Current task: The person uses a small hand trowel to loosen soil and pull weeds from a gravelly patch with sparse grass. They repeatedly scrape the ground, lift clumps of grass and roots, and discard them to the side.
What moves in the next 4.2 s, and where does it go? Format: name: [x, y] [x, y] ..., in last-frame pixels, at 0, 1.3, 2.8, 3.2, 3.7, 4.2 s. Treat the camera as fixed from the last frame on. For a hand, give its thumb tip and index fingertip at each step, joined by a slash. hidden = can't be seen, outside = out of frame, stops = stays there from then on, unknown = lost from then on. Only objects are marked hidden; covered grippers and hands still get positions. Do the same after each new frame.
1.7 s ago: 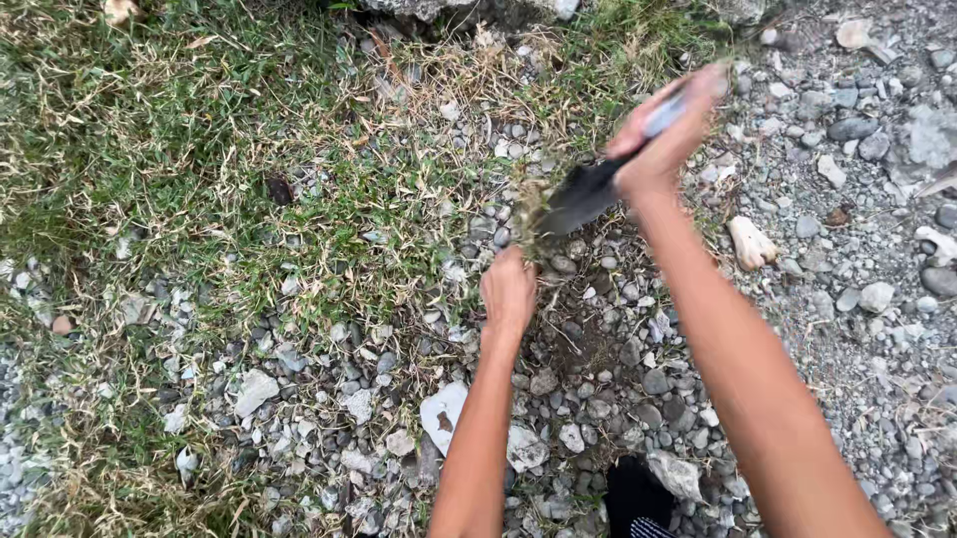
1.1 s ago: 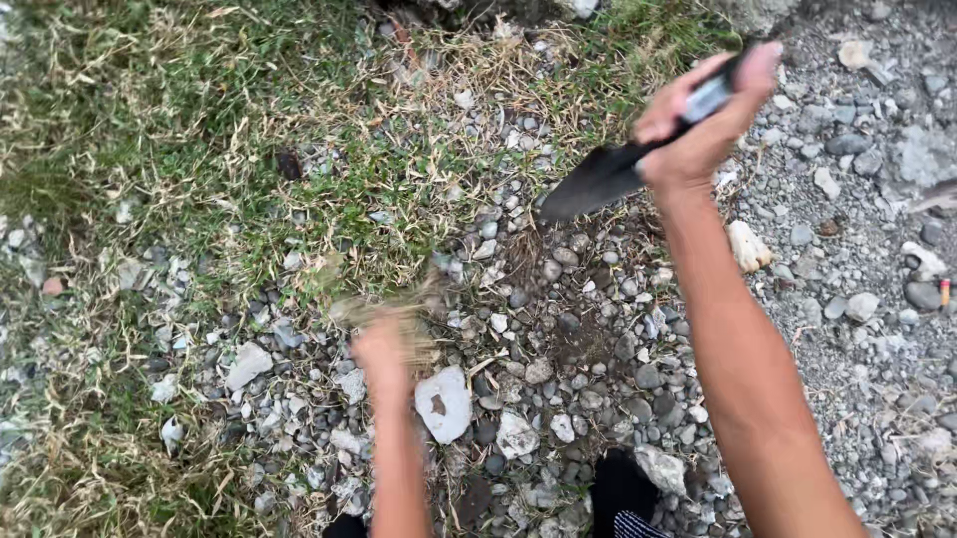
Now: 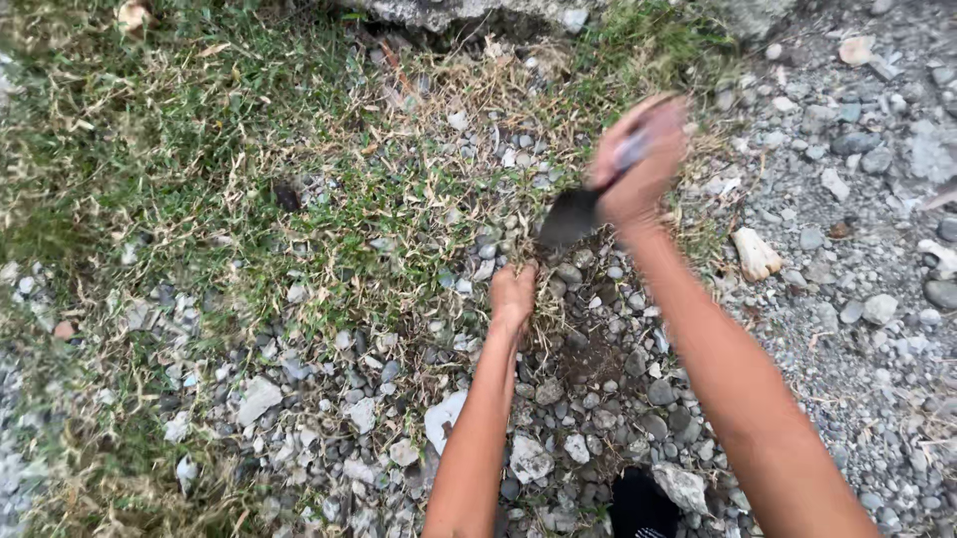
black hand trowel: [598, 188] [678, 104] [693, 121] [673, 127] [663, 161] [647, 127]
clump of grass with roots: [523, 257] [540, 256] [459, 344] [182, 484] hidden hidden
left hand: [531, 268]/[525, 276] [550, 265]/[542, 281] [464, 338]/[467, 344] [180, 460]/[184, 474] [532, 264]/[479, 247] [523, 263]/[519, 279]
right hand: [716, 102]/[651, 133] [849, 57]/[745, 66] [829, 77]/[758, 79] [830, 74]/[744, 86] [830, 102]/[750, 124] [797, 73]/[706, 104]

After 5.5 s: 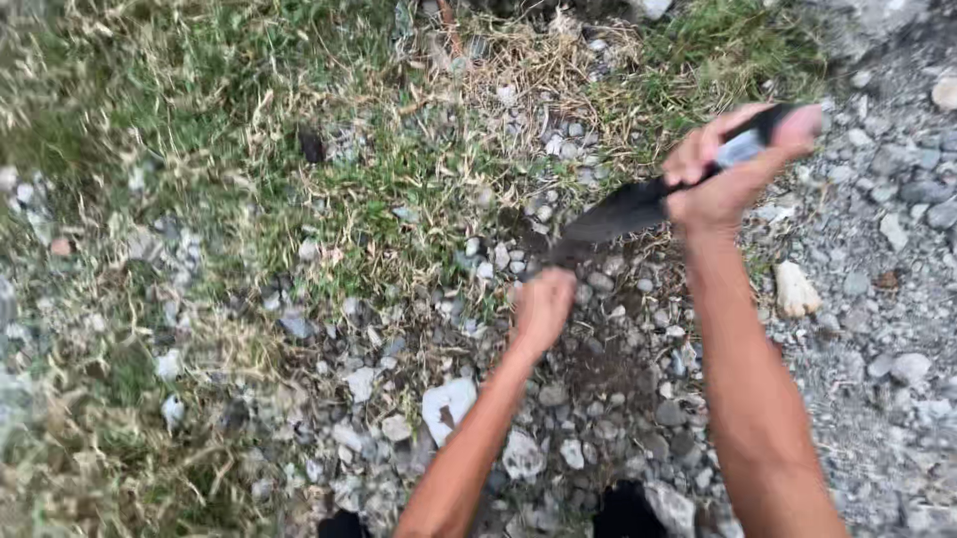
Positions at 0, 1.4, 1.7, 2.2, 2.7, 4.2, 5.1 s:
black hand trowel: [667, 185] [710, 120] [652, 162] [717, 134] [675, 171] [807, 259] [928, 245]
left hand: [577, 285]/[570, 300] [591, 265]/[562, 256] [567, 262]/[557, 277] [554, 262]/[541, 283] [481, 262]/[482, 259] [647, 334]/[649, 344] [769, 281]/[736, 299]
right hand: [823, 140]/[747, 150] [853, 79]/[752, 98] [776, 72]/[711, 91] [878, 86]/[769, 108] [800, 107]/[712, 136] [950, 177]/[863, 204] outside

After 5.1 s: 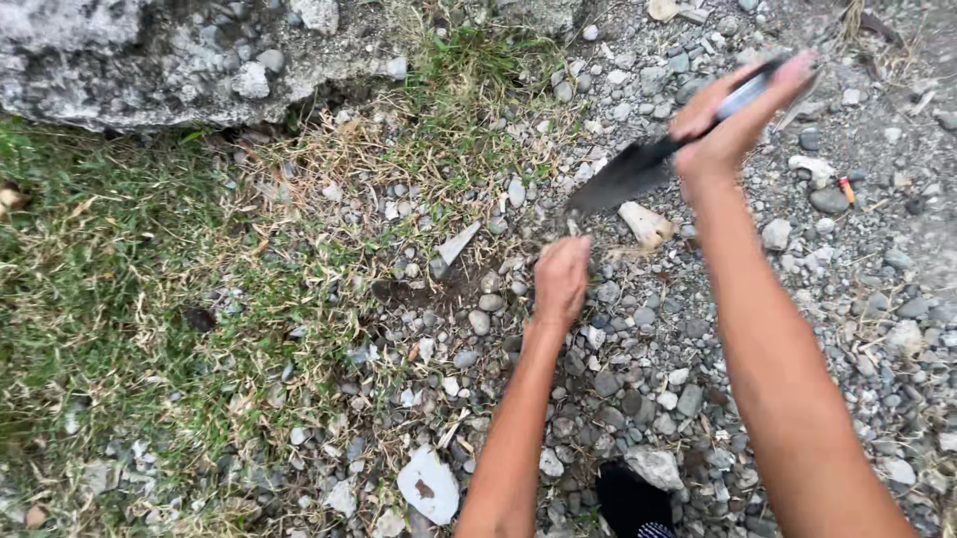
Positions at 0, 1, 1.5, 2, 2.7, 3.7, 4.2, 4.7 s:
black hand trowel: [668, 145] [605, 144] [639, 147] [621, 127] [611, 175] [640, 122] [619, 175] [586, 191]
dry grass sprig: hidden hidden [531, 264] [517, 279] hidden hidden hidden hidden
long weed stem with soil-covered roots: hidden hidden hidden hidden hidden [574, 228] [560, 224] [502, 334]
left hand: [588, 234]/[580, 260] [376, 379]/[309, 356] [523, 270]/[526, 280] [472, 283]/[492, 288] [452, 329]/[356, 321] [575, 251]/[572, 252] [558, 250]/[570, 262] [451, 350]/[467, 370]
right hand: [811, 82]/[734, 109] [713, 58]/[648, 76] [777, 67]/[698, 89] [747, 76]/[658, 91] [697, 67]/[645, 103] [758, 68]/[671, 86] [712, 89]/[661, 107] [644, 141]/[602, 144]

